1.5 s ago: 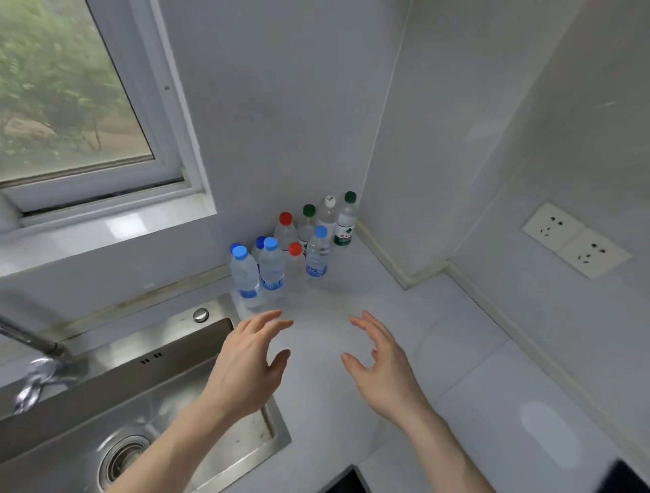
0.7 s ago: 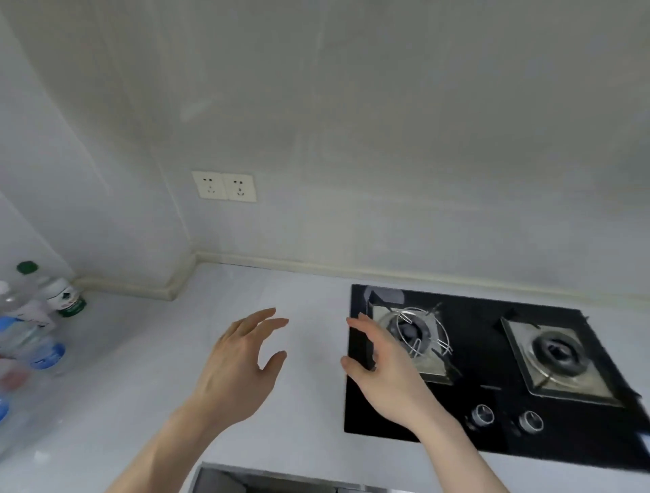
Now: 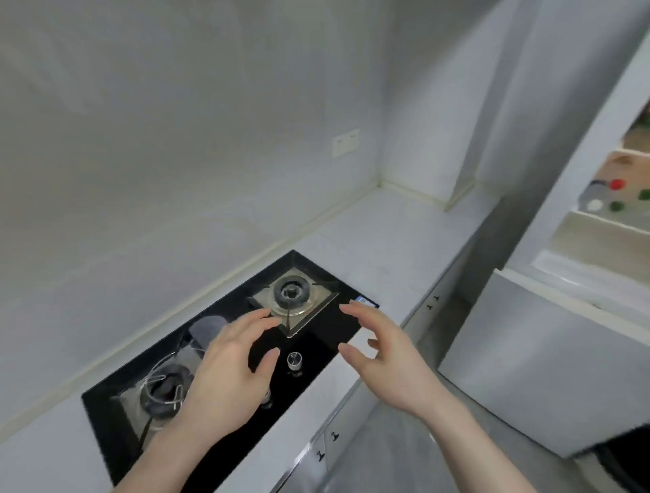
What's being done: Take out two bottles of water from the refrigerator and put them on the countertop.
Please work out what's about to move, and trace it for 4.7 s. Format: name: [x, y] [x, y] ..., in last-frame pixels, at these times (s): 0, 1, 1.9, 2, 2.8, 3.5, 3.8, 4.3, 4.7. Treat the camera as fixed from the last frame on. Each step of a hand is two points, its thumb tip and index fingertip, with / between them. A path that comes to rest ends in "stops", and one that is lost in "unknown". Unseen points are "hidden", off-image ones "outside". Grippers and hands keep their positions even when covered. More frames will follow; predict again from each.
green-capped water bottle: hidden outside outside outside outside outside outside outside [628, 156]
left hand: [274, 351]/[281, 319] [559, 281]/[580, 263] outside outside outside outside outside outside [644, 153]/outside
right hand: [342, 343]/[341, 304] outside outside outside outside outside outside outside outside

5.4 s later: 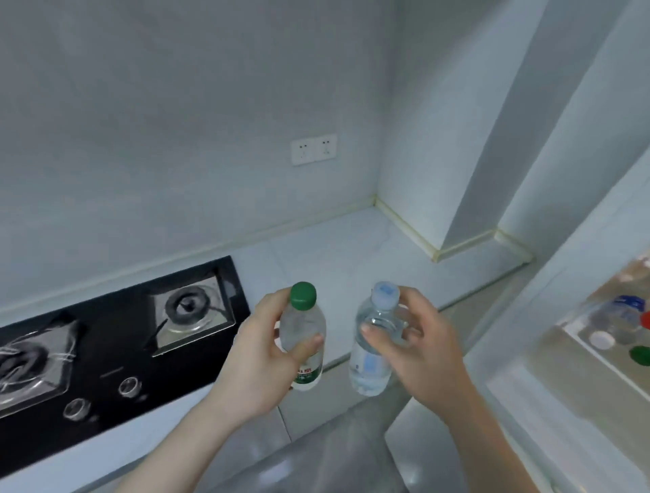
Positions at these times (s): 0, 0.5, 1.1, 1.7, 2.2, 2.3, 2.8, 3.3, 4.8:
green-capped water bottle: [304, 336] outside outside hidden hidden hidden outside outside outside
clear bottle with pale blue cap: [376, 340] [63, 433] outside hidden outside outside outside outside outside
left hand: [318, 338]/[312, 296] outside outside unknown
right hand: [366, 328]/[376, 301] [43, 427]/[45, 387] outside unknown

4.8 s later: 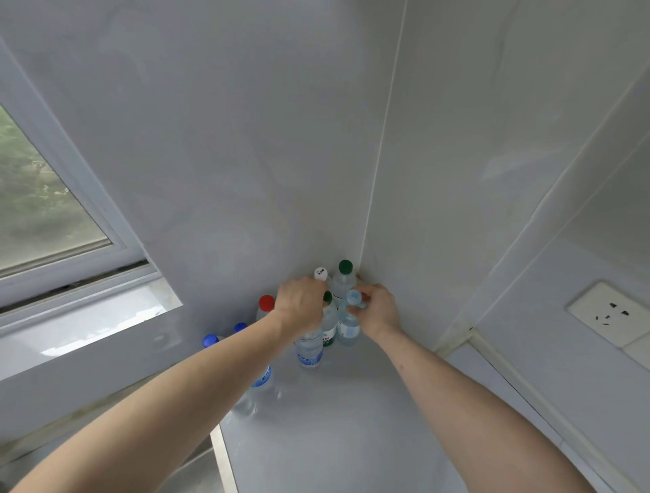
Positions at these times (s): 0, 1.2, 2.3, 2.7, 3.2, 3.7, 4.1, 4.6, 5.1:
green-capped water bottle: [328, 320] [326, 382] hidden hidden hidden hidden hidden hidden hidden
clear bottle with pale blue cap: [350, 318] [354, 384] hidden hidden hidden hidden hidden hidden hidden
left hand: [316, 297]/[321, 295] outside unknown
right hand: [352, 308]/[352, 296] outside unknown

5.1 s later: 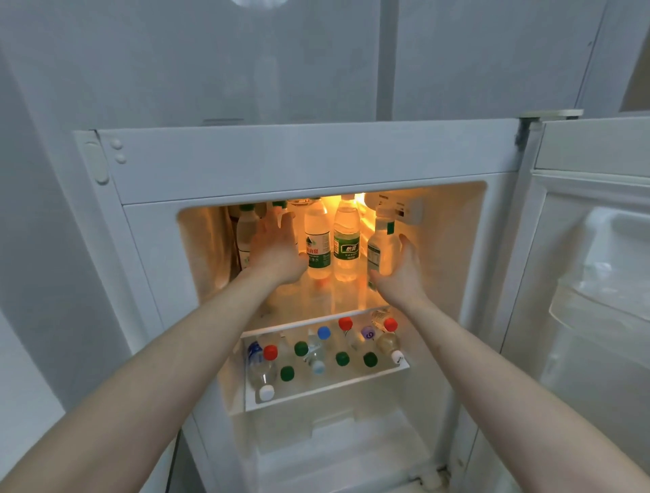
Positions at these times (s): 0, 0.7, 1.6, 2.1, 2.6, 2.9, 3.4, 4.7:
green-capped water bottle: [282, 239] [288, 256] [297, 268] [260, 398] outside outside hidden hidden
square bottle with wide white cap: [383, 252] [378, 249] [370, 277] [337, 365] outside outside hidden hidden
left hand: [304, 256]/[292, 214] [297, 224]/[280, 203] [305, 254]/[298, 241] [256, 370]/[257, 349] outside outside unknown
right hand: [363, 272]/[393, 239] [364, 252]/[382, 240] [353, 293]/[373, 262] [328, 386]/[322, 346] outside outside unknown

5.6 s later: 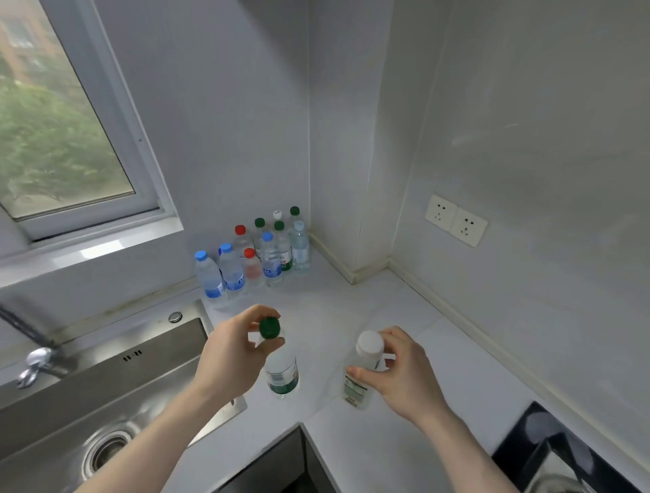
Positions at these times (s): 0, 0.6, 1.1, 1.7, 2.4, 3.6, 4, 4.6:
green-capped water bottle: [278, 358] [222, 288] [208, 277] [207, 272] [205, 268] [233, 284] hidden hidden
square bottle with wide white cap: [364, 369] [285, 296] [255, 277] [242, 267] [227, 264] [254, 278] hidden hidden
left hand: [282, 339]/[279, 319] [233, 290]/[230, 275] [220, 280]/[219, 266] [215, 277]/[217, 264] [217, 271]/[217, 261] [373, 351]/[395, 338] [498, 489]/[542, 492] outside
right hand: [349, 369]/[363, 352] [289, 317]/[298, 301] [262, 296]/[270, 282] [248, 282]/[252, 270] [232, 273]/[242, 257] [435, 400]/[452, 361] outside unknown

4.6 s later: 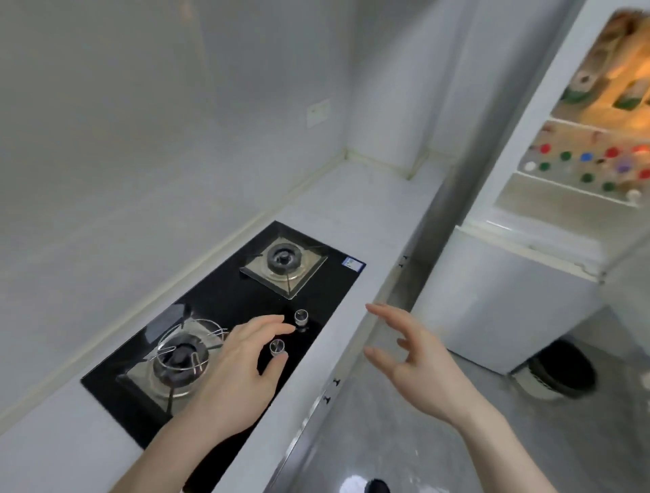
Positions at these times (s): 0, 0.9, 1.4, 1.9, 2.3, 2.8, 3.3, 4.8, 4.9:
green-capped water bottle: [591, 69] [591, 69] [591, 69] [591, 69] [591, 69] [591, 69] [583, 80] [575, 114] [549, 132]
white-capped bottle with green label: hidden outside outside outside outside outside outside [628, 108] [603, 118]
left hand: [285, 350]/[297, 327] [537, 236]/[552, 223] [586, 188]/[601, 178] [588, 129]/[604, 119] [616, 103]/[630, 88] [624, 77]/[632, 42] [610, 55]/[608, 46] [591, 88]/[599, 75] [568, 105]/[577, 91]
right hand: [366, 344]/[366, 303] [617, 250]/[626, 218] outside [635, 141]/outside outside outside outside [611, 107]/[638, 87] [589, 121]/[608, 100]

